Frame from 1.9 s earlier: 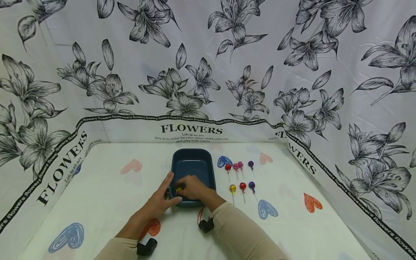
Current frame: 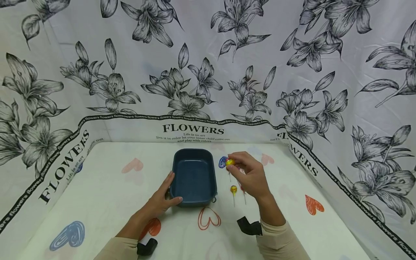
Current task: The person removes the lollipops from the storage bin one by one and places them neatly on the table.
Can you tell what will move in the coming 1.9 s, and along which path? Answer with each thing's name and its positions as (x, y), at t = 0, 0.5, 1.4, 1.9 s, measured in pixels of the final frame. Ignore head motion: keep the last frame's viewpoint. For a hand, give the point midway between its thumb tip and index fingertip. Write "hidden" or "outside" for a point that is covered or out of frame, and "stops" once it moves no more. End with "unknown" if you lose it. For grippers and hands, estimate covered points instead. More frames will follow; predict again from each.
yellow lollipop: (229, 163) (258, 160) (265, 175) (261, 182)
right hand: (225, 164) (255, 161) (263, 175) (257, 181)

